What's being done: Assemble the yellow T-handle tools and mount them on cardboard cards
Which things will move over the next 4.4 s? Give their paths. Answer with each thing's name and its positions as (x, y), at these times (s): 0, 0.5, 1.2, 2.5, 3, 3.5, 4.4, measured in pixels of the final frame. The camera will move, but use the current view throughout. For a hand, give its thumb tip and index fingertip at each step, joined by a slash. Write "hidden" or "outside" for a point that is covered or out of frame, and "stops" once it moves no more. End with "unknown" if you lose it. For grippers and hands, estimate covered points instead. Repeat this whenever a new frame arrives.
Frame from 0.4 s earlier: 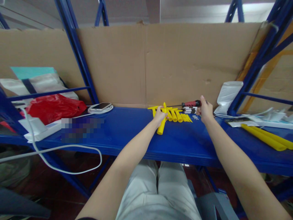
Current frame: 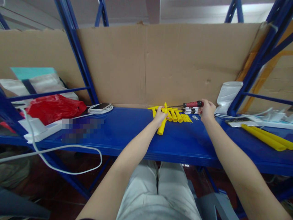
red and black screwdriver: (189, 105) (185, 112) (172, 124) stops
yellow T-handle tool: (163, 122) (164, 122) (166, 122) (166, 122) (167, 122) (168, 122) (169, 121)
left hand: (167, 114)/(165, 107) (169, 113)/(166, 106) (171, 115)/(170, 106) (171, 115)/(170, 106) (173, 116)/(172, 107) (174, 115)/(172, 107) (175, 114)/(176, 108)
right hand: (202, 99)/(204, 102) (191, 102)/(193, 106) (174, 120)/(179, 119) (199, 115)/(198, 117) (197, 117)/(196, 117) (196, 110)/(195, 111) (186, 104)/(175, 106)

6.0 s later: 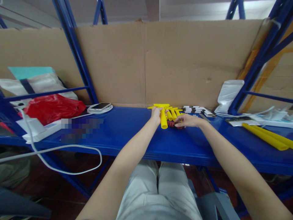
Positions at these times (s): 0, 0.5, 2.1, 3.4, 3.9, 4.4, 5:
small yellow plastic cover: hidden hidden hidden hidden hidden (182, 112) (191, 111)
left hand: (163, 109)/(161, 104) (163, 108)/(162, 104) (171, 115)/(179, 108) (169, 119)/(178, 116) (169, 118)/(179, 116) (169, 119)/(180, 112) (168, 118)/(177, 108)
right hand: (174, 127)/(174, 124) (179, 120)/(174, 121) unknown

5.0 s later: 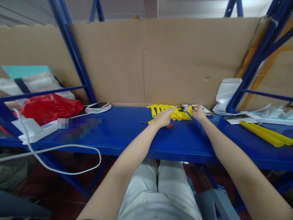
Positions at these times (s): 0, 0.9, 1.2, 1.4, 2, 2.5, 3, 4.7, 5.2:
yellow T-handle tool: (165, 114) (165, 114) (165, 114) (165, 114) (168, 112) (174, 103) (148, 108) (149, 110) (149, 110)
small yellow plastic cover: (190, 110) (188, 115) (189, 116) (186, 113) (179, 108) hidden hidden hidden hidden
left hand: (166, 117)/(176, 107) (167, 116)/(176, 107) (167, 117)/(176, 107) (167, 116)/(176, 107) (167, 116)/(175, 104) (168, 111)/(174, 106) (151, 113)/(152, 109) (155, 114)/(155, 111) (155, 114)/(156, 110)
right hand: (191, 110)/(191, 107) (190, 115)/(189, 119) (189, 116)/(186, 117) (185, 112)/(182, 113) (176, 108)/(174, 106) (188, 102)/(190, 96) (180, 111)/(177, 109) (221, 112)/(223, 115) unknown

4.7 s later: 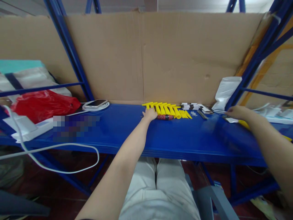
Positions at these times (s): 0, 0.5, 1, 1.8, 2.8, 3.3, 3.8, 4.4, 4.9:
yellow T-handle tool: (246, 125) hidden hidden (169, 104) (164, 105) (155, 110) (157, 111) stops
black and white cardboard card: (233, 120) hidden hidden (172, 103) (167, 102) (189, 99) (208, 104) (206, 107) (204, 108)
left hand: (155, 112)/(155, 109) (155, 112)/(155, 108) (164, 107)/(165, 102) (173, 107)/(175, 105) (155, 98)/(158, 98) (153, 104)/(151, 101) (156, 106)/(154, 102) (158, 106)/(157, 102) (159, 107)/(158, 102)

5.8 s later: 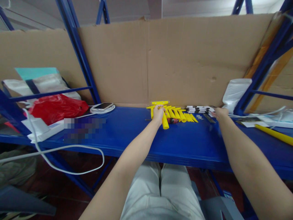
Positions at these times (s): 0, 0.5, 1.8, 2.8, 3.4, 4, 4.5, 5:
red and black screwdriver: (170, 120) (170, 120) (173, 121) (195, 103) (195, 102) (196, 101) (194, 104) (194, 104)
left hand: (164, 109)/(163, 105) (164, 109)/(163, 106) (171, 114)/(171, 115) (172, 114)/(171, 112) (171, 114)/(169, 114) (170, 112)/(167, 112) (169, 114)/(169, 113) (171, 115)/(170, 113)
right hand: (214, 111)/(214, 107) (214, 107)/(213, 104) (175, 123)/(174, 121) (208, 93)/(210, 97) (208, 92)/(209, 98) (210, 92)/(211, 98) (207, 94)/(206, 102) (206, 94)/(205, 100)

